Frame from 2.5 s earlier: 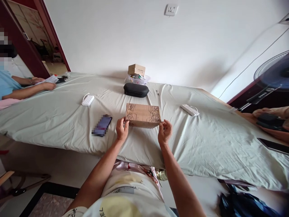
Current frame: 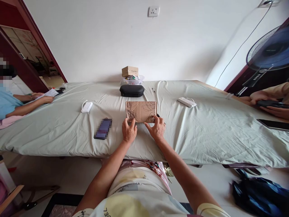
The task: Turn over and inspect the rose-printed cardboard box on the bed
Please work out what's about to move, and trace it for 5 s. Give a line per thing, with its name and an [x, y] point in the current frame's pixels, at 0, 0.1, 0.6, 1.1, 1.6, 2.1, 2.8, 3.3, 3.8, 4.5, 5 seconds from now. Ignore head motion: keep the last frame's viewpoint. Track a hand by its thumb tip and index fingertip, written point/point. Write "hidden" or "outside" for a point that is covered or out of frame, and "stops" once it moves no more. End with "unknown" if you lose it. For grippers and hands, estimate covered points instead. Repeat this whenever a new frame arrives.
rose-printed cardboard box: [141, 112] [142, 112] [141, 112] [141, 114] [141, 115] [135, 115] [136, 115] [138, 115] [139, 113] stops
left hand: [135, 125]/[134, 119] [136, 126]/[135, 119] [136, 126]/[137, 120] [133, 125]/[136, 118] [134, 125]/[135, 118] [140, 128]/[134, 118] [135, 126]/[135, 119] [130, 124]/[131, 117] [130, 124]/[128, 119] [127, 123]/[128, 119] [133, 121]/[133, 115]
right hand: [146, 121]/[152, 116] [146, 121]/[152, 117] [153, 119]/[154, 118] [146, 123]/[143, 118] [156, 120]/[154, 115] [143, 129]/[139, 123] [151, 122]/[150, 118] [150, 125]/[149, 125] [149, 125]/[150, 128] [148, 123]/[150, 119] [152, 120]/[152, 121]

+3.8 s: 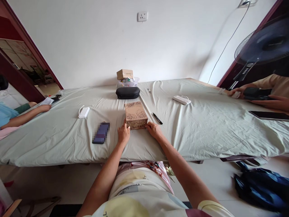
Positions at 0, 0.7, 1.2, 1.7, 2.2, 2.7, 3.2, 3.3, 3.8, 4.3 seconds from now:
left hand: [128, 127]/[126, 121] [125, 126]/[125, 121] [130, 123]/[130, 117] [135, 123]/[137, 113] [135, 122]/[137, 114] [135, 127]/[134, 116] [132, 127]/[129, 120] [131, 127]/[130, 123] [128, 125]/[129, 120] [128, 124]/[130, 120]
right hand: [147, 126]/[148, 128] [145, 124]/[147, 120] [148, 121]/[149, 121] [147, 122]/[149, 118] [142, 124]/[140, 115] [146, 124]/[147, 125] [144, 125]/[145, 127] [143, 125]/[145, 127] [143, 125]/[143, 126] [149, 121]/[149, 118]

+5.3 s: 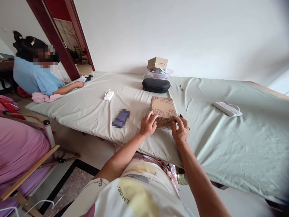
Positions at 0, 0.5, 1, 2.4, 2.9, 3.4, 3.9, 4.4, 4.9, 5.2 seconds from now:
rose-printed cardboard box: [163, 111] [162, 111] [162, 113] [161, 112] [165, 111] [166, 109] [165, 110] [164, 115] [158, 113] [158, 113]
left hand: [154, 121]/[157, 115] [156, 122]/[159, 118] [149, 119]/[153, 116] [147, 121]/[145, 114] [147, 118]/[145, 111] [147, 120]/[147, 118] [146, 117]/[147, 116] [148, 117]/[147, 110] [155, 122]/[152, 113] [162, 131]/[158, 118]
right hand: [172, 122]/[172, 116] [162, 126]/[159, 119] [177, 122]/[178, 115] [172, 125]/[174, 121] [187, 123]/[190, 117] [175, 123]/[182, 116] [174, 124]/[180, 116] [181, 121]/[181, 119] [167, 126]/[165, 122] [166, 124]/[164, 121]

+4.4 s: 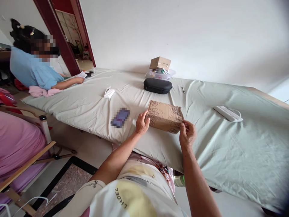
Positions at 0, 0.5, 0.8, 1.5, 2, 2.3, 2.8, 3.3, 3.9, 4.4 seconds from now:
rose-printed cardboard box: [165, 116] [159, 114] [159, 114] [160, 115] [157, 112] [160, 114] [161, 116] [161, 115] [162, 114] [166, 114]
left hand: [149, 117]/[148, 110] [156, 123]/[153, 114] [163, 132]/[159, 119] [148, 120]/[149, 113] [160, 129]/[158, 119] [157, 126]/[157, 121] [150, 121]/[153, 119] [150, 122]/[145, 112] stops
right hand: [182, 123]/[182, 121] [168, 128]/[166, 124] [167, 126]/[165, 123] [172, 127]/[170, 122] [162, 131]/[158, 122] [160, 130]/[156, 122] [180, 125]/[183, 119] [172, 130]/[173, 127] [177, 128]/[181, 120] [186, 126]/[185, 124]

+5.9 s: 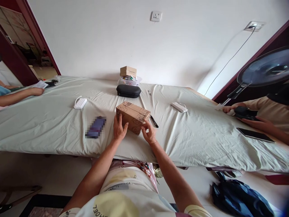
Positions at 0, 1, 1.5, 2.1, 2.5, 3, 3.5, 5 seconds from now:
left hand: [127, 123]/[121, 114] [128, 123]/[126, 115] [133, 119]/[132, 113] [134, 118]/[137, 115] [134, 120]/[138, 117] [126, 120]/[129, 116] [126, 121]/[123, 113] [125, 125]/[124, 123]
right hand: [142, 127]/[142, 119] [141, 122]/[139, 121] [145, 119]/[139, 124] [142, 124]/[142, 128] [145, 123]/[146, 116] [140, 125]/[137, 117] [141, 126]/[144, 115] [142, 127]/[143, 125]

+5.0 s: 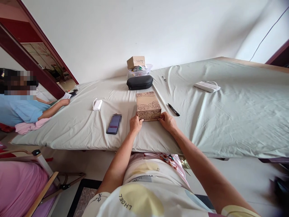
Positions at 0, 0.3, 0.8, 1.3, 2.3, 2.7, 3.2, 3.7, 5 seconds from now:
black pen: [174, 110] [174, 110] [174, 110] [174, 110] [175, 109] [146, 124] [148, 121] [175, 110] [172, 110]
smartphone with lit screen: [114, 124] [114, 124] [114, 124] [114, 124] [114, 124] [114, 124] [114, 124] [114, 124] [119, 117]
left hand: [142, 120]/[140, 118] [141, 120]/[140, 117] [140, 115]/[139, 108] [138, 113]/[141, 109] [143, 119]/[138, 110] [140, 120]/[140, 113] [141, 120]/[140, 113] [138, 122]/[139, 113] [124, 125]/[116, 124]
right hand: [160, 119]/[161, 117] [160, 119]/[161, 117] [161, 120]/[161, 118] [161, 119]/[160, 117] [171, 112]/[170, 111] [146, 127]/[144, 124] [149, 126]/[146, 123] [173, 112]/[172, 109] [173, 109]/[172, 107]

